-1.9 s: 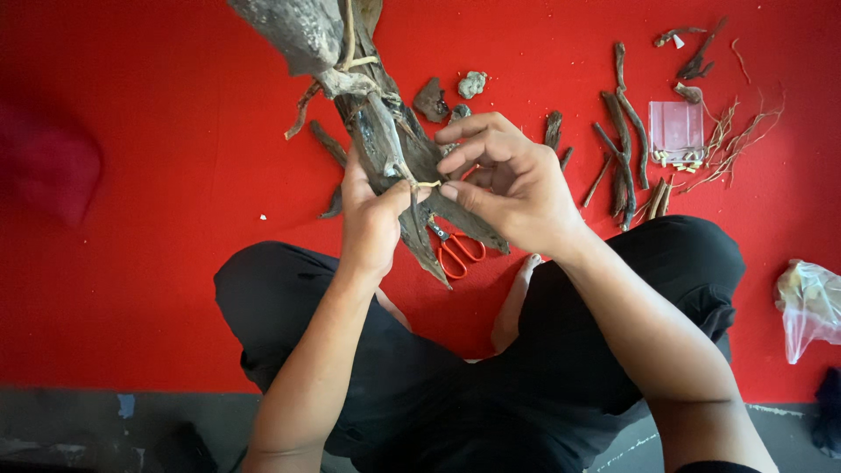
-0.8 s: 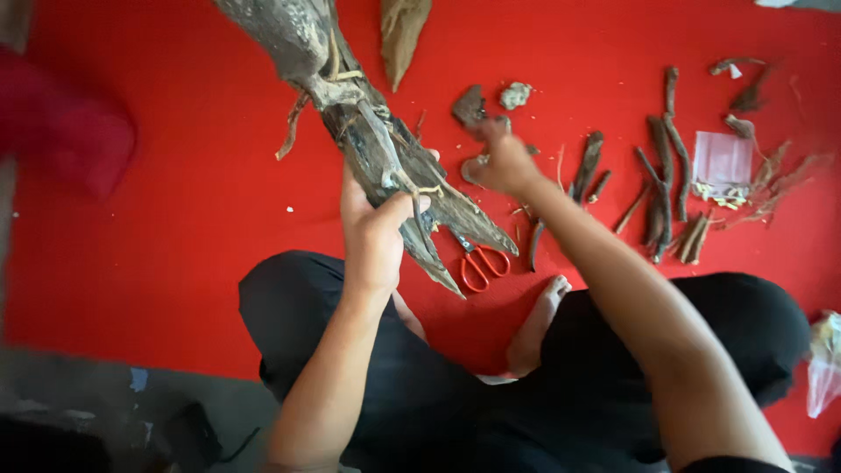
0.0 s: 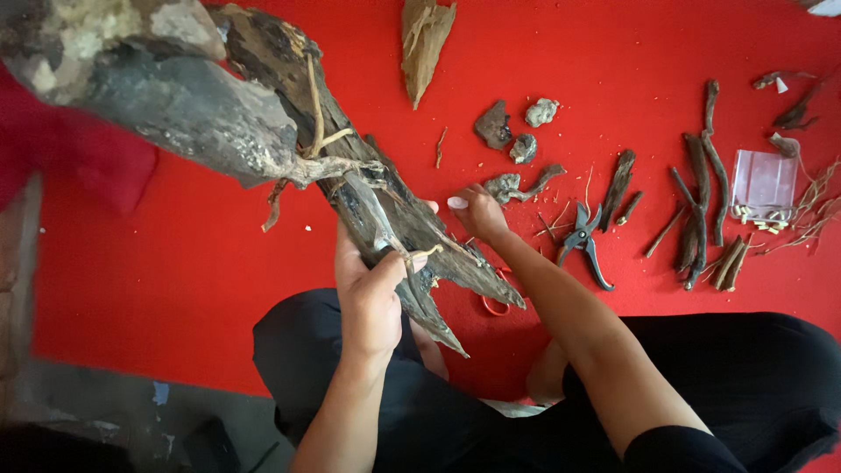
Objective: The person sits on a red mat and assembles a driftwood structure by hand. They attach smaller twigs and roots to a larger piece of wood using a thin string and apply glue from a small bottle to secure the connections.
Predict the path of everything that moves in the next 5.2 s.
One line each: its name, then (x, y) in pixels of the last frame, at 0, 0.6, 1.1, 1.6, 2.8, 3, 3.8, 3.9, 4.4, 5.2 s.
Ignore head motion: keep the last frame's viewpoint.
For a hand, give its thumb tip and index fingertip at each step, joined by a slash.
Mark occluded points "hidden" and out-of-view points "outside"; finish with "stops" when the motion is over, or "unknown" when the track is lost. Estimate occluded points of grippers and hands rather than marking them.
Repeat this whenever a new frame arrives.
driftwood structure with attached roots: (335, 164) (378, 161) (399, 163) (410, 158) (408, 156) (406, 155) (411, 160) stops
small white glue bottle: (457, 202) (552, 129) (591, 249) (583, 259) (589, 254) (585, 260) stops
left hand: (419, 263)/(387, 182) (433, 243)/(404, 180) (458, 238)/(424, 174) (470, 232)/(437, 174) (466, 234)/(434, 177) (466, 234)/(434, 177) (473, 235)/(436, 178) (471, 234)/(435, 178) (475, 235)/(437, 177) (501, 246)/(446, 180)
right hand: (450, 202)/(451, 198) (538, 154)/(552, 129) (576, 267)/(586, 223) (571, 269)/(577, 236) (574, 268)/(581, 230) (571, 269)/(575, 234) (566, 272)/(569, 235) (566, 273)/(570, 235) stops

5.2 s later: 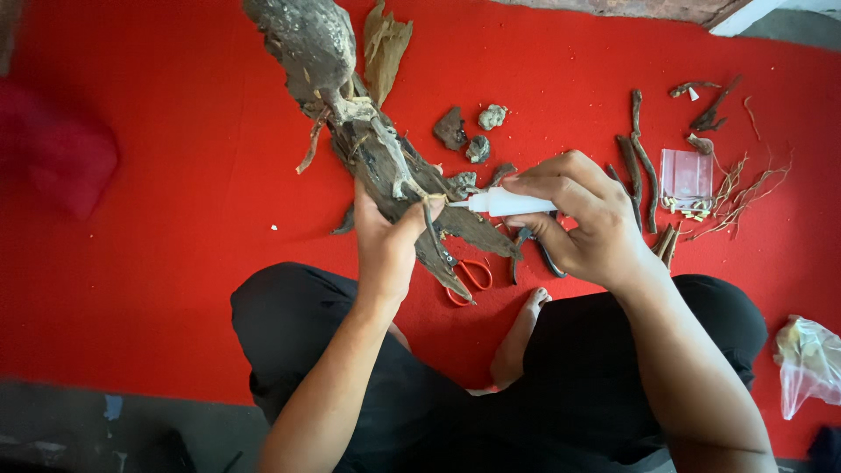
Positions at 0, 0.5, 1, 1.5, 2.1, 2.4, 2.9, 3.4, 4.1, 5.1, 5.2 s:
driftwood structure with attached roots: (361, 129) (359, 130) (357, 130) (355, 128) (349, 127) (358, 127) (380, 128) (399, 130) (403, 128) (392, 125) (389, 124)
small white glue bottle: (511, 202) (511, 207) (515, 221) (513, 218) (521, 184) (535, 160) (555, 198) (525, 200) (516, 197) (532, 183) (536, 182)
left hand: (445, 202)/(396, 147) (461, 205)/(406, 149) (454, 197)/(401, 147) (460, 199)/(406, 151) (456, 199)/(400, 147) (452, 205)/(400, 148) (464, 215)/(417, 153) (480, 222)/(442, 155) (471, 212)/(443, 151) (467, 206)/(436, 153) (462, 207)/(430, 154)
right hand: (503, 215)/(504, 181) (502, 221)/(502, 193) (503, 230)/(503, 205) (498, 229)/(500, 203) (522, 205)/(524, 165) (527, 194)/(528, 138) (497, 219)/(519, 205) (463, 216)/(482, 210) (460, 214)/(477, 205) (499, 210)/(503, 169) (516, 217)/(521, 163)

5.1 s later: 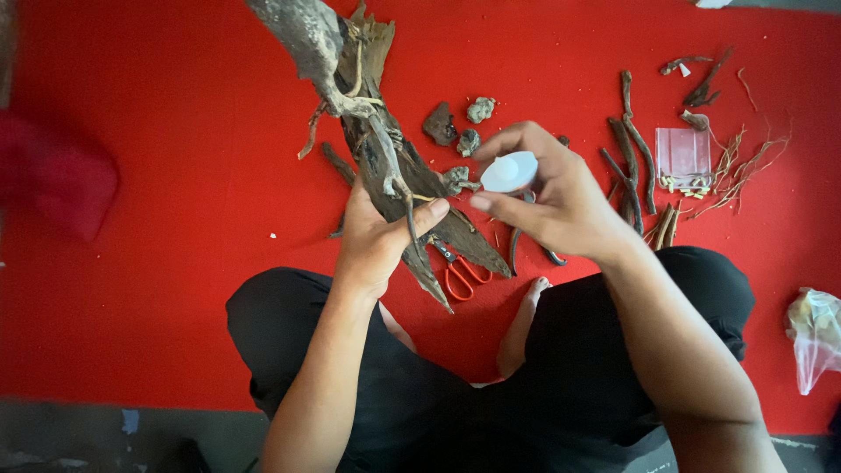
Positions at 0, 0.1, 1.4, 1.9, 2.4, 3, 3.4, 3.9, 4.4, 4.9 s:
driftwood structure with attached roots: (365, 125) (362, 124) (361, 126) (361, 126) (356, 126) (355, 125) (354, 125) (362, 126) (388, 157) (378, 145)
small white glue bottle: (509, 172) (513, 171) (491, 201) (496, 198) (525, 152) (551, 125) (553, 124) (561, 125) (564, 128) (502, 128)
left hand: (446, 200)/(413, 150) (441, 200)/(407, 150) (440, 202)/(398, 135) (438, 200)/(397, 135) (431, 205)/(391, 138) (432, 206)/(395, 139) (432, 207)/(395, 141) (440, 220)/(410, 148) (455, 272)/(446, 201) (447, 262)/(418, 174)
right hand: (478, 201)/(479, 160) (495, 207)/(497, 153) (492, 214)/(482, 179) (496, 207)/(484, 172) (526, 168)/(519, 132) (551, 152)/(543, 96) (554, 150)/(545, 94) (559, 153)/(550, 97) (560, 157)/(553, 103) (493, 148)/(501, 112)

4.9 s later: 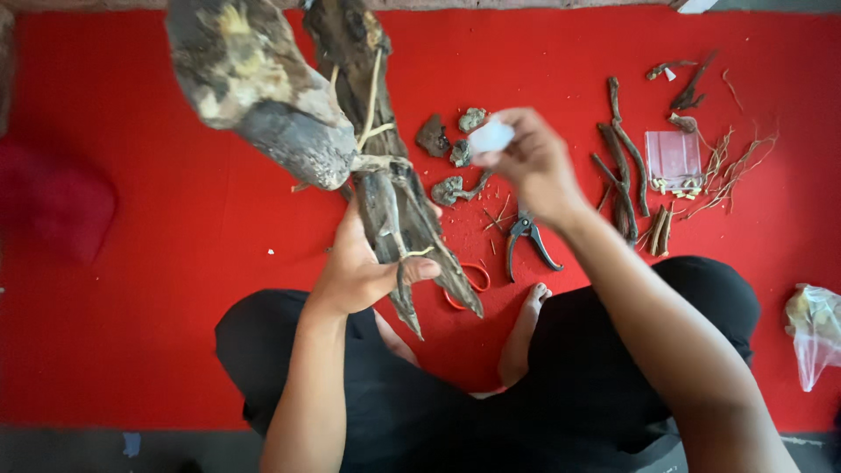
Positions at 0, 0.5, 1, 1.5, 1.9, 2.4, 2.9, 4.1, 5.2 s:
driftwood structure with attached roots: (368, 160) (328, 174) (324, 176) (334, 175) (342, 170) (368, 155) (384, 155) (387, 160) (340, 160)
small white glue bottle: (490, 138) (413, 190) (411, 200) stops
left hand: (439, 273)/(408, 187) (401, 275)/(373, 205) (395, 270)/(374, 209) (399, 264)/(371, 195) (411, 268)/(376, 190) (434, 257)/(404, 191) (444, 252)/(414, 183) (445, 258)/(411, 187) (416, 260)/(380, 182)
right hand: (482, 158)/(488, 123) (418, 200)/(415, 183) (411, 207)/(415, 197) (417, 211)/(413, 179) (432, 174)/(424, 153) (411, 256)/(405, 233) (425, 249)/(425, 247) (438, 243)/(436, 236) (425, 276)/(446, 300)

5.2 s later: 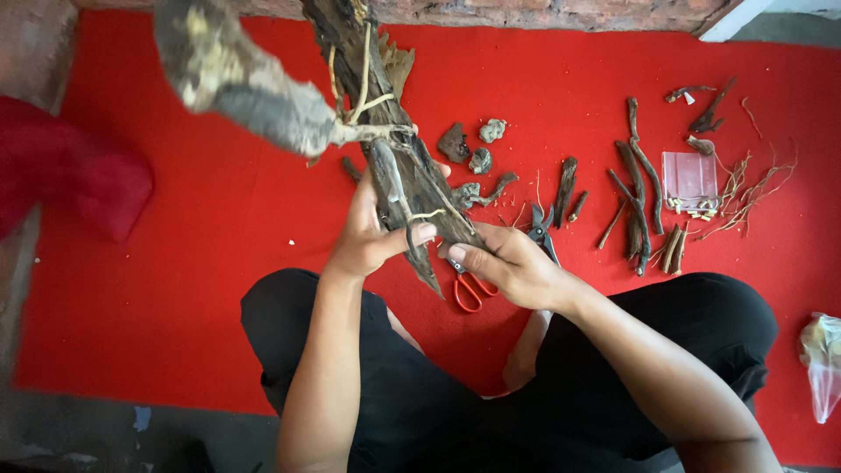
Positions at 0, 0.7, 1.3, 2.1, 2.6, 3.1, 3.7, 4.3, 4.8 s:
driftwood structure with attached roots: (381, 138) (368, 157) (304, 219) (392, 172) (433, 176) (476, 177) (464, 162) (420, 138) (315, 122)
left hand: (443, 235)/(416, 160) (396, 207)/(397, 123) (416, 278)/(383, 142) (401, 221)/(405, 203) (402, 193)/(467, 153) (487, 311)/(522, 264) (488, 220)/(461, 188) (429, 184)/(439, 195) (346, 173)/(368, 184)
right hand: (450, 253)/(467, 278) (491, 247)/(520, 266) (510, 223)/(498, 193) (519, 227)/(534, 212) (532, 225)/(547, 211) (519, 164)/(549, 158) (512, 151)/(515, 144) (562, 173)/(556, 101) (477, 189)/(476, 164)

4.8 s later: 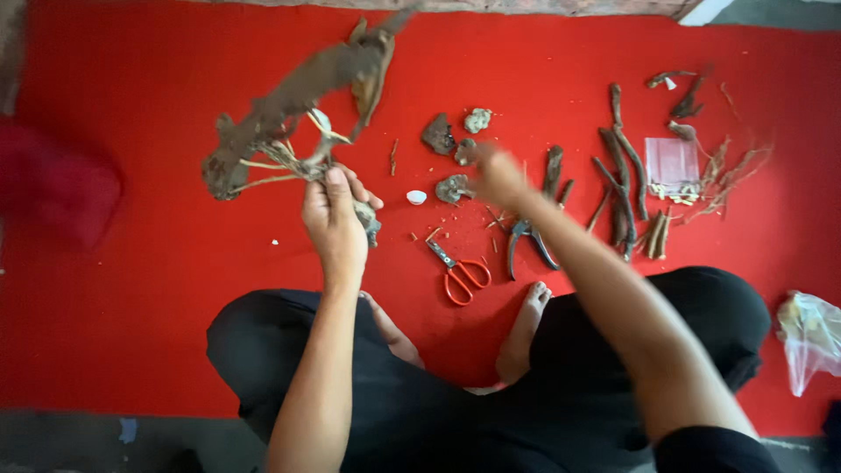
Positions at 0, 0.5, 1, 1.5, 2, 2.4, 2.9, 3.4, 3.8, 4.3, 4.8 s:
driftwood structure with attached roots: (296, 118) (321, 130) (301, 113) (377, 145) (393, 148) (401, 149) (402, 151) (402, 149) (402, 150) (403, 151) (403, 141)
small white glue bottle: (417, 197) (417, 193) (436, 118) (511, 151) (531, 149) (523, 149) (520, 151) (519, 150) (519, 150) (520, 148) (530, 136)
left hand: (331, 171)/(354, 181) (332, 178)/(358, 190) (329, 172)/(355, 182) (388, 192)/(410, 210) (403, 198)/(419, 212) (407, 199)/(422, 209) (408, 199)/(422, 209) (409, 199)/(422, 207) stops
right hand: (465, 181)/(464, 155) (413, 205)/(413, 194) (435, 135)/(424, 116) (523, 196)/(537, 126) (528, 193)/(556, 151) (521, 188)/(548, 144) (520, 190)/(545, 156) (523, 189)/(544, 154) (522, 185)/(543, 162) (526, 190)/(553, 148) (538, 175)/(564, 138)

